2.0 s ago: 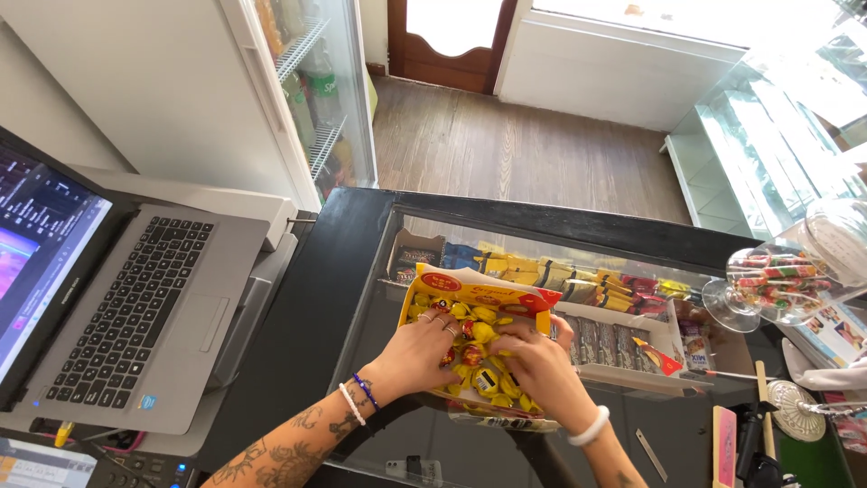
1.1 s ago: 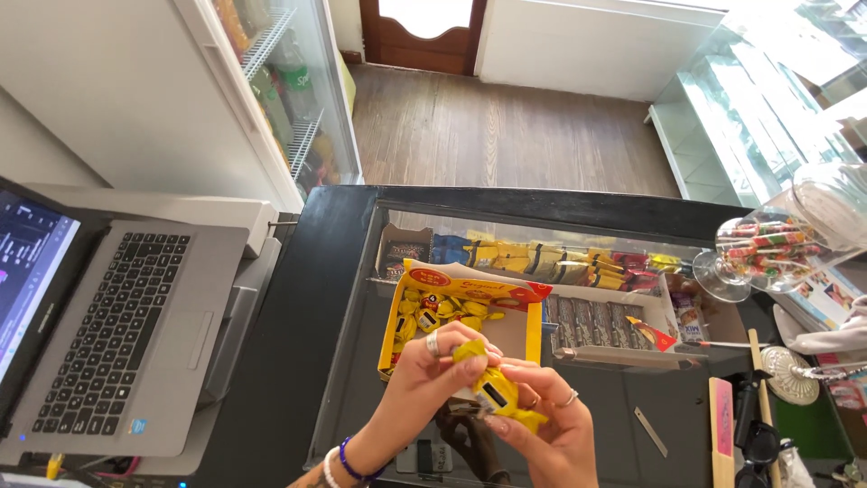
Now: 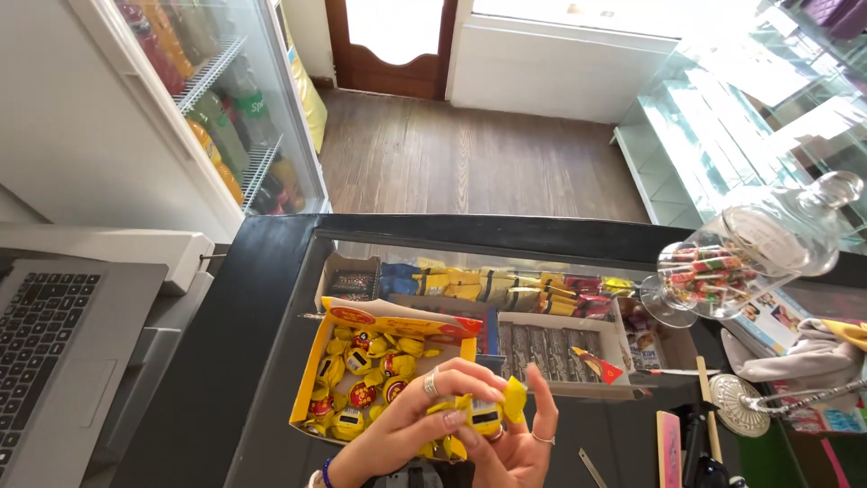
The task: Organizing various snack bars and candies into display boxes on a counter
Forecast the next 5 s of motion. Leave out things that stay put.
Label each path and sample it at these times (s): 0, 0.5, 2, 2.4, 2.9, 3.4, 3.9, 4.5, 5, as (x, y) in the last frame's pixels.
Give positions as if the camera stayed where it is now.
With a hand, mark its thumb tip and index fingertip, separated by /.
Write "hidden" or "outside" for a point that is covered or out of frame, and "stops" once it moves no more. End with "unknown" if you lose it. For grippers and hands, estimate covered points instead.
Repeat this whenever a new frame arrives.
yellow wrapped bonbon: (484, 416) (467, 400) (518, 374) (521, 377) (521, 387) (517, 389) (538, 378) (536, 392) (543, 406)
yellow wrapped bonbon: hidden hidden hidden (445, 378) (469, 402) (478, 415) (540, 479) (541, 462) (550, 435)
left hand: (466, 408)/(496, 402) (447, 387)/(481, 386) (398, 370)/(406, 343) (424, 365)/(476, 365) (455, 421)/(480, 382) (463, 424)/(492, 395) (534, 487)/(526, 468) (426, 376)/(422, 354) (421, 400)/(426, 374)
right hand: (464, 428)/(533, 370) (475, 408)/(492, 361) (530, 381)/(537, 346) (533, 382)/(539, 340) (531, 393)/(542, 346) (525, 398)/(538, 349) (541, 392)/(533, 373) (526, 487)/(524, 423) (515, 425)/(531, 376)

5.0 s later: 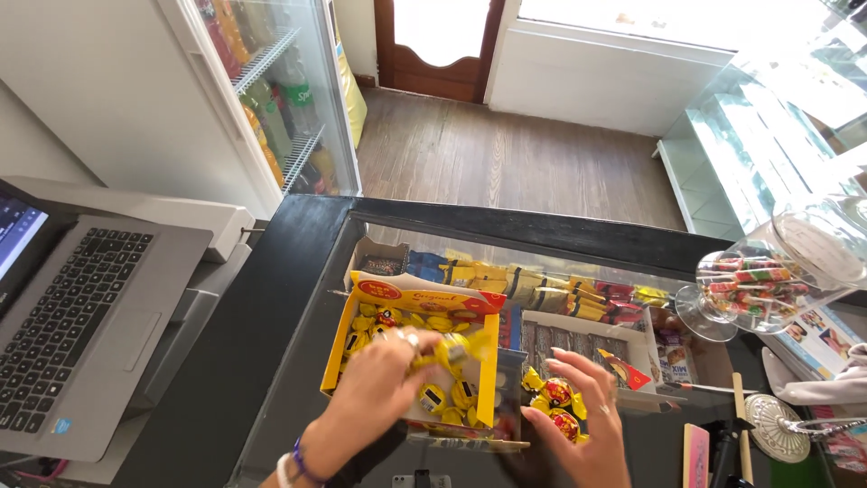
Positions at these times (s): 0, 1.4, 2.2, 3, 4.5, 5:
yellow wrapped bonbon: (454, 352) (576, 384) (589, 396) stops
yellow wrapped bonbon: hidden hidden (489, 431) (501, 427) (461, 397) (476, 401)
left hand: (435, 375)/(442, 351) (415, 343)/(429, 332) (477, 411)/(481, 436) (489, 451)/(508, 405) (489, 404)/(461, 378) (502, 429)/(471, 381)
right hand: (527, 411)/(548, 364) (571, 402)/(568, 388) (492, 447)/(505, 377) (492, 455)/(506, 407) (478, 455)/(511, 401) (478, 457)/(491, 406)

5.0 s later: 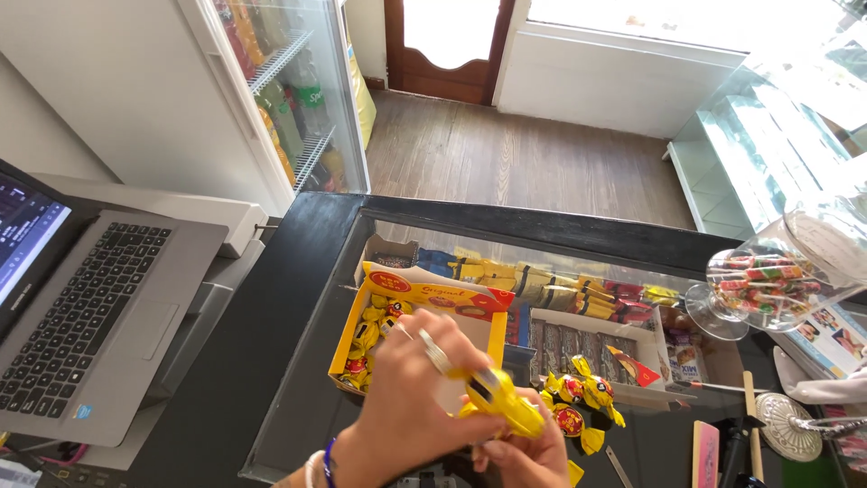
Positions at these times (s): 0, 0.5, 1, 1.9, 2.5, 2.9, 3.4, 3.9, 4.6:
yellow wrapped bonbon: (485, 390) (447, 378) (468, 456) (550, 466) (545, 476) (551, 477) (549, 448) hidden hidden
yellow wrapped bonbon: (523, 418) (516, 432) (523, 438) (578, 443) (571, 445) (576, 442) (577, 412) (601, 365) (601, 365)
yellow wrapped bonbon: hidden hidden hidden hidden hidden hidden hidden (459, 379) (542, 427)
left hand: (511, 416)/(481, 368) (485, 397)/(449, 366) (483, 479)/(478, 431) (435, 361)/(416, 336) (381, 337)/(401, 318) (395, 346)/(407, 323) (387, 345)/(408, 326) (473, 400)/(466, 362) (515, 484)/(526, 435)
right hand: (487, 447)/(499, 398) (543, 432)/(509, 399) (548, 413)/(507, 403) (602, 431)/(548, 413) (606, 425)/(530, 411) (608, 423)/(532, 411) (619, 394)/(588, 367) (535, 407)/(549, 366) (566, 405)/(523, 372)

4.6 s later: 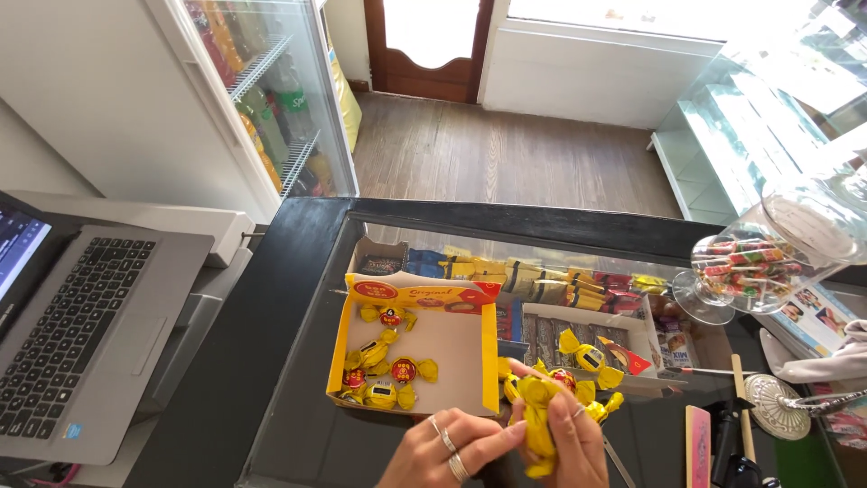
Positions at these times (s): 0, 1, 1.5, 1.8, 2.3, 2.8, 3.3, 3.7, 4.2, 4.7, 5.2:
yellow wrapped bonbon: (538, 420) (550, 444) (590, 425) (594, 434) (602, 454) (564, 425) hidden hidden hidden hidden hidden
yellow wrapped bonbon: (389, 316) (408, 330) (424, 352) (454, 387) (501, 423) (521, 420) hidden hidden hidden hidden hidden
yellow wrapped bonbon: hidden hidden hidden (380, 346) (380, 346) (380, 346) (384, 345) (386, 345) (375, 342) (372, 352) (395, 380)
yellow wrapped bonbon: (404, 370) (404, 370) (404, 370) (404, 370) (404, 370) (404, 370) (404, 370) (404, 370) (430, 358) (458, 346) (519, 404)
left hand: (512, 478)/(521, 429) (409, 349)/(420, 331) (450, 367)/(448, 346) (477, 424)/(470, 391) (509, 457)/(512, 407) (534, 455)/(546, 411) (385, 350)/(389, 326) (392, 349)/(386, 338) (409, 354)/(394, 338) (396, 365)/(408, 336) (447, 402)/(424, 362)
right hand: (560, 397)/(517, 367) (530, 456)/(552, 416) (566, 443)/(591, 399) (566, 444)/(599, 405) (570, 459)/(608, 421) (538, 444)/(542, 405) (574, 405)/(589, 368) (472, 395)/(468, 360) (432, 384)/(423, 376) (464, 363)/(453, 337) (542, 389)/(495, 383)

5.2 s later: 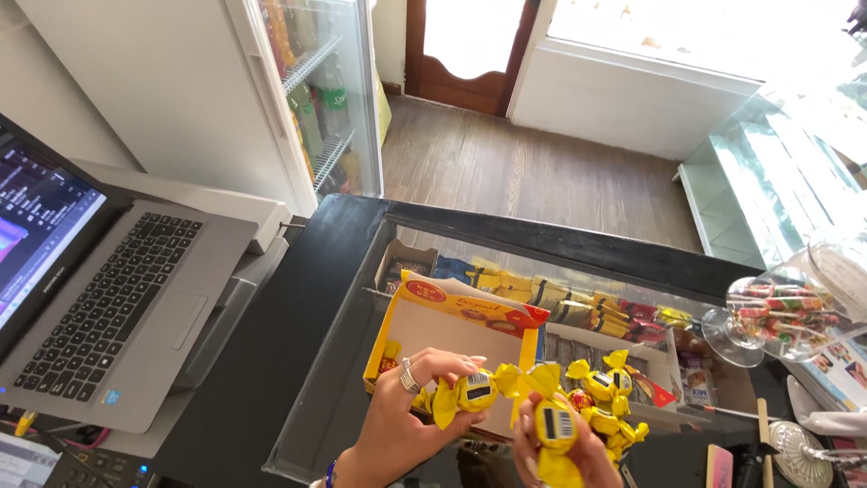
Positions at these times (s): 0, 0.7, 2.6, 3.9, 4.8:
yellow wrapped bonbon: (475, 390) (516, 412) hidden hidden hidden
yellow wrapped bonbon: (554, 424) (575, 473) hidden hidden hidden
yellow wrapped bonbon: hidden hidden (443, 362) (495, 398) (498, 408)
left hand: (488, 414)/(468, 372) (497, 437)/(489, 394) (458, 384)/(449, 333) (496, 427)/(489, 384) (474, 395)/(491, 391)
right hand: (573, 412)/(525, 401) (597, 442)/(530, 434) (528, 472)/(536, 452) (567, 470)/(569, 440) outside/(552, 442)

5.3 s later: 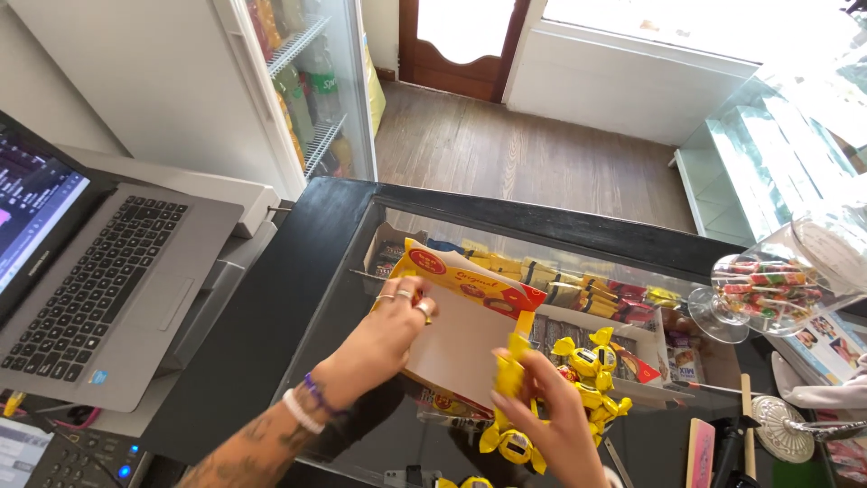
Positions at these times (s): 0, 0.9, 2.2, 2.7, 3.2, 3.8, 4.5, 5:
yellow wrapped bonbon: (440, 370) (394, 353) hidden hidden hidden hidden hidden hidden
yellow wrapped bonbon: (509, 375) (462, 370) (469, 359) hidden hidden hidden hidden hidden
yellow wrapped bonbon: (475, 484) hidden (519, 423) (469, 371) hidden hidden hidden hidden
yellow wrapped bonbon: hidden hidden hidden hidden hidden (606, 416) (601, 383) (437, 324)
left hand: (386, 334)/(429, 319) outside (469, 373)/(487, 357) (452, 381)/(440, 356) (461, 372)/(481, 354) (493, 370)/(507, 340) (493, 334)/(494, 333) (445, 346)/(436, 318)
right hand: (496, 395)/(502, 361) (519, 485)/(517, 444) (508, 439)/(524, 406) (480, 356)/(467, 356) (576, 360)/(545, 372) (606, 438)/(599, 410) (601, 400)/(605, 358) (537, 377)/(533, 362)

